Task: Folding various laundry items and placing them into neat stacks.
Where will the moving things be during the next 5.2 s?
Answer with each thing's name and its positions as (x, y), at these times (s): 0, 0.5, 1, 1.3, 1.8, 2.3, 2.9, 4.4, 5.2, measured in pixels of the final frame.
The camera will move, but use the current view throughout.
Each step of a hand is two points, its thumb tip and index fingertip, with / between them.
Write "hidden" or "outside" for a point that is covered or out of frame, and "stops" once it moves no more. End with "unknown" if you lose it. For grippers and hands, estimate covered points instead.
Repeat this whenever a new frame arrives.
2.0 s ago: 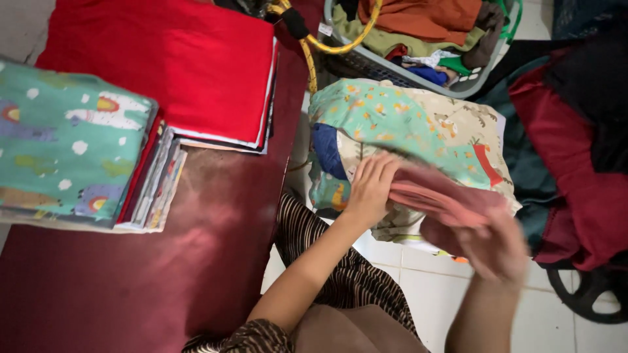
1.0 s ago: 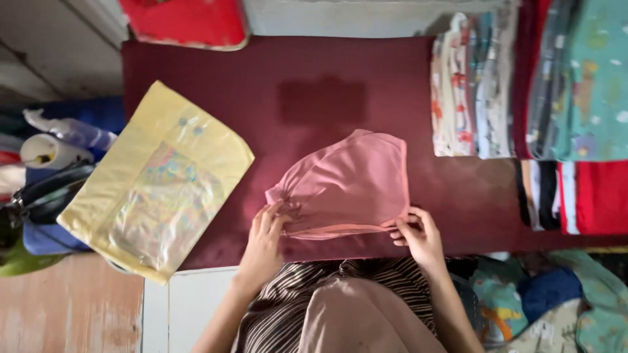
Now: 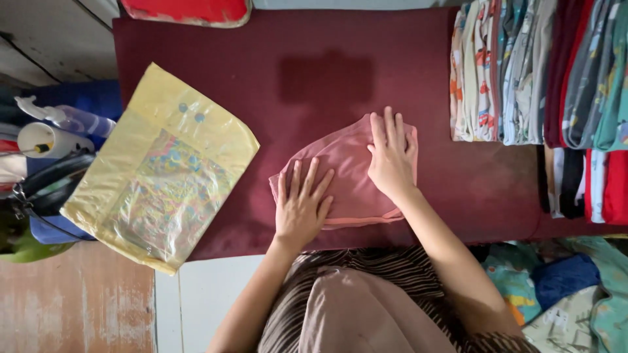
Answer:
pink shorts: (347, 175) (348, 175) (343, 185) (341, 187) (339, 186) (356, 178) (384, 184) (357, 186) (365, 191)
left hand: (331, 198)/(330, 169) (300, 208)/(301, 183) (298, 207)/(298, 185) (293, 205)/(289, 189) (291, 203)/(290, 180) (390, 218)/(387, 186) (348, 174)/(341, 168) (326, 182)/(317, 183) (355, 186)/(345, 179)
right hand: (370, 145)/(370, 116) (387, 161)/(385, 160) (377, 154)/(368, 146) (382, 178)/(380, 175) (360, 191)/(367, 163) (338, 221)/(337, 182) (402, 195)/(386, 176) (363, 165)/(367, 139) (363, 227)/(361, 211)

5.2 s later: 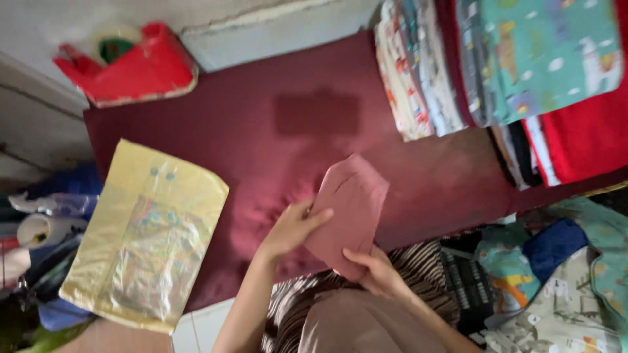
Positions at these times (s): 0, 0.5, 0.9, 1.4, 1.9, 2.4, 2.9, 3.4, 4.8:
pink shorts: (349, 214) (476, 247) (527, 23) (509, 29) (543, 29) (521, 47) (538, 52) stops
left hand: (329, 213)/(322, 209) (456, 239)/(455, 207) (527, 65)/(512, 36) (511, 86)/(490, 40) (581, 16)/outside (556, 7)/outside outside (573, 314)/(588, 294) unknown
right hand: (350, 249)/(348, 233) (530, 260)/(517, 224) (599, 49)/(591, 35) (572, 54)/(570, 31) (527, 84)/(545, 39) (621, 91)/(587, 59) outside outside (362, 307)/(355, 239)

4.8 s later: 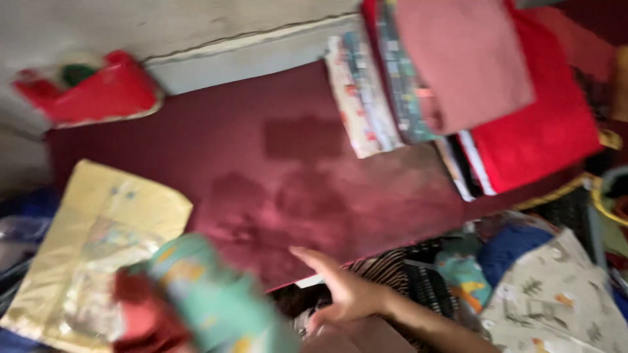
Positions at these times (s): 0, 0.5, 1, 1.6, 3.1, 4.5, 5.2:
mint green printed pants with red cuffs: hidden (149, 200) (249, 215) (221, 221) (281, 210) (310, 213) (306, 209)
right hand: (309, 318)/(299, 251) (301, 169)/(302, 159) (329, 192)/(323, 182) (282, 224)/(285, 203) (389, 212)/(377, 200) (399, 183)/(416, 161) (388, 188)/(399, 167)

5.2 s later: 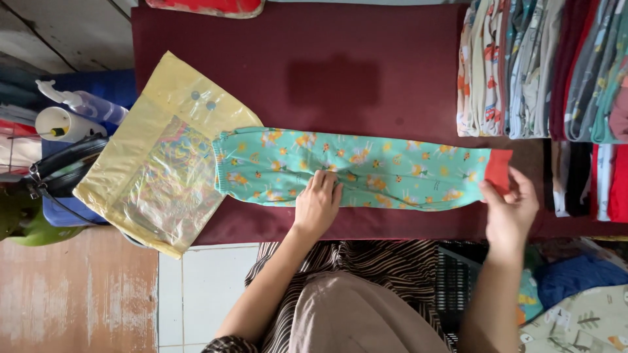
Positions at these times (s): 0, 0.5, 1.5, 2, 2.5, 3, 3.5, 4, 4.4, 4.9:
mint green printed pants with red cuffs: (358, 172) (320, 168) (319, 166) (320, 166) (359, 184) (343, 191) (341, 187) (346, 193) (378, 208) (383, 212)
yellow plastic bag: (165, 155) (165, 155) (165, 155) (165, 155) (165, 155) (165, 155) (165, 155) (166, 153) (240, 145) (226, 157)
left hand: (339, 186)/(334, 179) (341, 190)/(359, 164) (342, 190)/(354, 161) (360, 202)/(355, 169) (376, 184)/(389, 162) (302, 203)/(292, 172) (333, 205)/(323, 175) (232, 193)/(227, 143) (294, 189)/(311, 152) (358, 214)/(332, 189)
right hand: (480, 184)/(503, 167) (361, 205)/(365, 179) (416, 202)/(419, 200) (411, 200)/(421, 192) (411, 218)/(414, 208) (376, 227)/(370, 204) (359, 199)/(364, 172) (388, 201)/(405, 172) (419, 225)/(420, 207) (417, 228)/(418, 206)

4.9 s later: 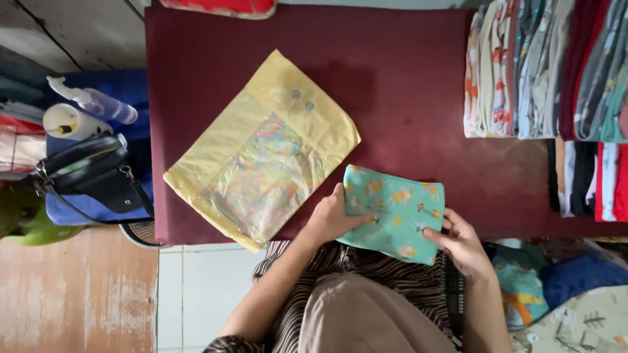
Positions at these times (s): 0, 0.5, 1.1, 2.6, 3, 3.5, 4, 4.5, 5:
mint green printed pants with red cuffs: (392, 214) (298, 133) (303, 128) (284, 128) (294, 127) (414, 176) outside outside outside
left hand: (369, 215)/(342, 190) (265, 105)/(259, 103) (266, 93)/(260, 84) (283, 161)/(240, 141) (283, 146)/(284, 145) (406, 168)/(400, 137) outside outside outside
right hand: (426, 231)/(426, 209) (326, 173)/(332, 169) (331, 172)/(332, 168) (316, 179)/(325, 152) (323, 170)/(330, 163) (441, 246)/(443, 201) outside outside (624, 116)/outside

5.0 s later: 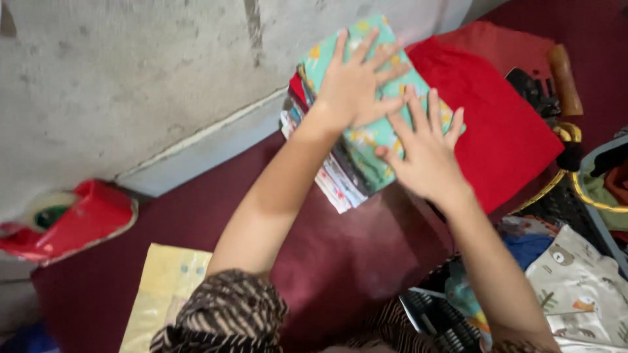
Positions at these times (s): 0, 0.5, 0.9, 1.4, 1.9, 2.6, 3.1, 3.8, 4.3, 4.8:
mint green printed pants with red cuffs: (378, 98) (398, 112) (411, 110) stops
cream animal-print shirt: (579, 294) (579, 294) (579, 294) (579, 294) (579, 294) outside outside outside (240, 325) (263, 287)
left hand: (403, 104)/(406, 67) (404, 90)/(410, 39) (369, 202)/(378, 159) (405, 278)/(414, 246) (511, 352)/(520, 328) (534, 337)/(532, 327) (511, 284)/(504, 252) outside outside (169, 260)/(163, 259)
right hand: (379, 157)/(388, 113) (402, 197)/(446, 136) (457, 188)/(476, 156) (552, 289)/(608, 287) outside outside unknown

